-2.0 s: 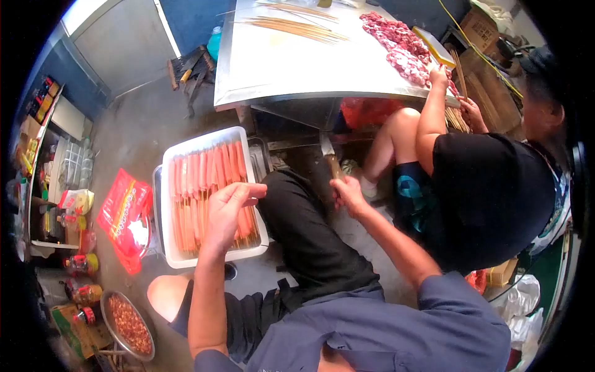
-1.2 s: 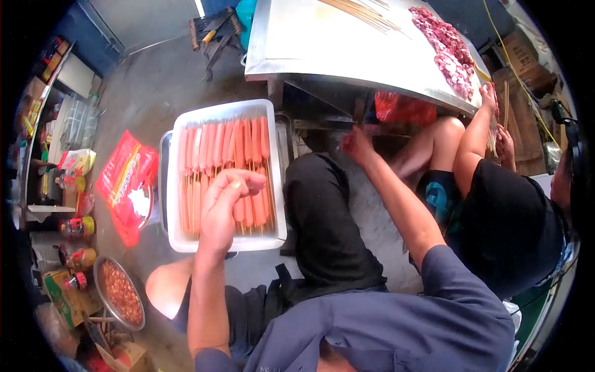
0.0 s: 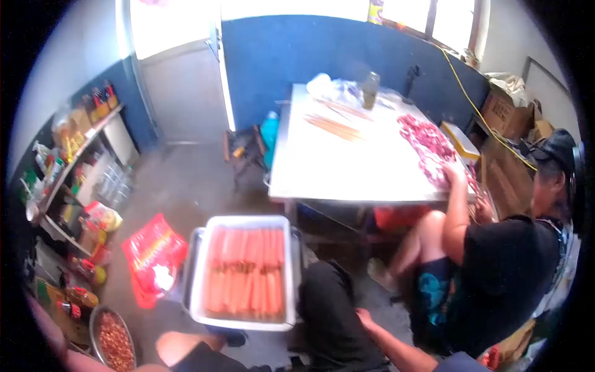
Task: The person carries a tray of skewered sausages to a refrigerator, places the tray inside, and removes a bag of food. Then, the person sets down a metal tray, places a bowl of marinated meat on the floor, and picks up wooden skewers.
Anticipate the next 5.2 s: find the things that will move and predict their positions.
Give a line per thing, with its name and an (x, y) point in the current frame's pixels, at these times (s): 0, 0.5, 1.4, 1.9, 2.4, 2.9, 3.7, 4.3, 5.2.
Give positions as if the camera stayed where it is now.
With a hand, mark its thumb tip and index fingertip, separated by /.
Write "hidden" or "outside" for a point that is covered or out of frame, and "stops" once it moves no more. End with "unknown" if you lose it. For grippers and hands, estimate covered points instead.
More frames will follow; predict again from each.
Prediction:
white tray of skewered sausages: (244, 272) (244, 272) (244, 272) (244, 272) (244, 272) (245, 274) (234, 273) (102, 275) hidden
left hand: outside outside (177, 272)/(174, 266) (192, 281)/(189, 277) (194, 260)/(188, 256) (200, 250)/(207, 258) (187, 269)/(184, 282) (70, 296)/(70, 312) unknown
right hand: (348, 311)/(348, 315) (350, 299)/(351, 302) (365, 268)/(362, 263) (339, 269)/(336, 265) (315, 269)/(317, 262) (284, 259)/(288, 269) (277, 259)/(277, 260) (116, 206)/(128, 220) unknown

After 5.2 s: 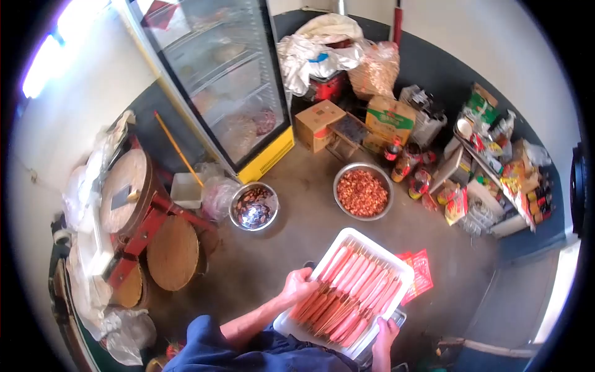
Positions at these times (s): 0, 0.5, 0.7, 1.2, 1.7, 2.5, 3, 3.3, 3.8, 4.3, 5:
white tray of skewered sausages: (346, 293) (291, 207) (275, 189) (234, 159) (149, 144) (129, 156) stops
glass refrigerator door: (218, 74) (218, 74) (218, 74) (218, 74) (218, 74) (218, 74) (218, 74) (218, 74) (218, 74) (207, 45) (305, 41)
left hand: (319, 281)/(314, 283) (253, 198)/(251, 203) (237, 178)/(237, 184) (202, 166)/(201, 167) (123, 154)/(121, 156) (106, 169)/(108, 174) (138, 143)/(141, 145) (176, 116)/(177, 119) (179, 73)/(173, 77) (183, 71)/(176, 76) (191, 85)/(188, 85)
right hand: (380, 320)/(379, 317) (333, 217)/(333, 219) (319, 189)/(319, 192) (262, 135)/(271, 137) (165, 115)/(169, 118) (186, 137)/(188, 141) (271, 168)/(271, 172) (287, 162)/(288, 165) (296, 174)/(294, 177) (272, 175)/(271, 178) (281, 127)/(298, 122)

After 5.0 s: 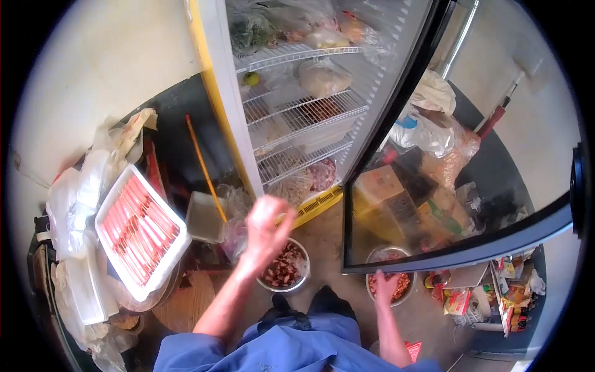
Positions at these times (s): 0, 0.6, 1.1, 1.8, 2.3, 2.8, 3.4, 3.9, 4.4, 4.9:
white tray of skewered sausages: (139, 231) (139, 231) (139, 231) (139, 231) (139, 231) (139, 231) (139, 231) (139, 231) (140, 229) (176, 249)
glass refrigerator door: (451, 167) (369, 136) stops
plastic bag of pale beige food: (324, 78) (324, 78) (324, 83) (328, 92) (309, 94) (256, 112) (263, 102) stops
left hand: (292, 213)/(287, 211) (246, 96)/(218, 86) (240, 103)/(215, 93) (242, 100)/(212, 93) (243, 98)/(215, 93) (241, 100)/(214, 93) (245, 100)/(223, 84) (99, 246)/(89, 249) (106, 242)/(108, 246) (128, 254)/(130, 263)
right hand: (379, 272)/(395, 266) (345, 169)/(343, 169) (327, 69)/(329, 65) (332, 65)/(337, 62) (311, 57)/(316, 54) (256, 78)/(260, 76) (282, 150)/(280, 149) (201, 198)/(201, 196) (163, 197)/(164, 206) (212, 217)/(222, 229)

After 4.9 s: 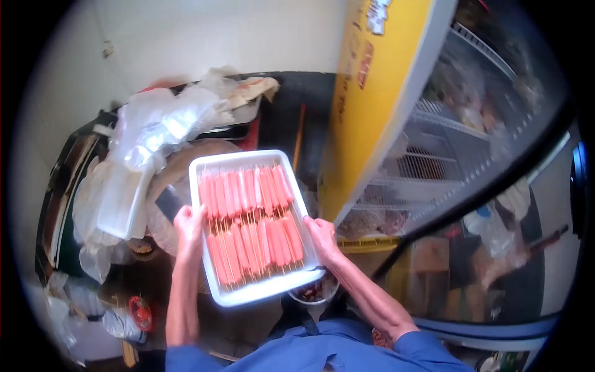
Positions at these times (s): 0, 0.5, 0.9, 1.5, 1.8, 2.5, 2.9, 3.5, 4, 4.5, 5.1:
white tray of skewered sausages: (253, 225) (321, 271) (354, 275) (424, 259) (448, 205) (448, 151) (442, 145) (446, 160) stops
left hand: (203, 206)/(200, 215) (286, 254)/(280, 262) (332, 254)/(323, 261) (415, 229)/(407, 231) (434, 172)/(428, 175) (430, 113)/(418, 106) (424, 104)/(413, 100) (432, 122)/(424, 112) (334, 264)/(326, 266) (311, 268)/(304, 265) (374, 163)/(364, 153)
right hand: (308, 217)/(309, 232) (370, 271)/(365, 282) (396, 290)/(390, 298) (457, 283)/(450, 288) (482, 228)/(475, 229) (469, 229)/(464, 228) (408, 277)/(404, 281) (397, 317)/(395, 319) (396, 336)/(396, 335) (389, 321)/(387, 322) (365, 252)/(366, 250)

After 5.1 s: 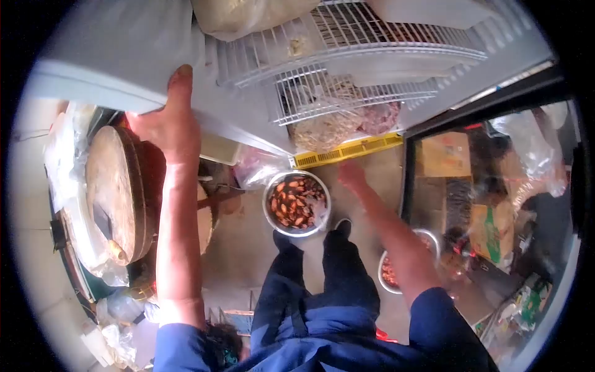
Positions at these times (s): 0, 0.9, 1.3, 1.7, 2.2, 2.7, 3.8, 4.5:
glass refrigerator door: (483, 195) (483, 195) (483, 195) (483, 195) (483, 195) (483, 195) (483, 195) (482, 292)
clear bag of small pale food pieces: (325, 126) (317, 127) (319, 129) (328, 178) (339, 241) (331, 275) (348, 267) (348, 267)
left hand: (183, 66)/(154, 63) (169, 80)/(153, 75) (179, 75)/(163, 75) (186, 80)/(162, 73) (184, 91)/(129, 69) (189, 86)/(144, 77) (179, 61)/(186, 60) (191, 249)/(176, 229)
right hand: (340, 174)/(341, 170) (315, 96)/(318, 89) (326, 106)/(328, 99) (334, 174)/(341, 176) (335, 263)/(341, 266) (329, 296)/(334, 299) (368, 297)/(368, 294) (333, 282)/(342, 276)

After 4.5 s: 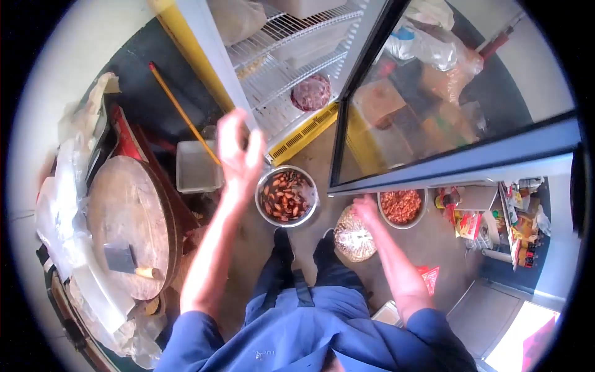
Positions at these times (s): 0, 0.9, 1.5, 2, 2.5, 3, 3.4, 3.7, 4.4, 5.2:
glass refrigerator door: (437, 102) (342, 58) (438, 264) stops
left hand: (257, 132)/(246, 115) (249, 97)/(253, 83) (263, 193)/(265, 192) (257, 212)/(256, 210) (277, 228)/(276, 228) (304, 238)/(304, 237) (319, 246)/(319, 244) (355, 266)/(354, 263) (401, 279)/(399, 278) (418, 293)/(422, 294)
right hand: (354, 202)/(357, 198) (347, 297)/(346, 299) (350, 250)/(350, 248) (325, 222)/(325, 221) (333, 243)/(331, 243) (328, 304)/(325, 305) (340, 318)/(337, 315) (351, 331)/(351, 327) (362, 348)/(360, 345) (358, 333)/(354, 331)

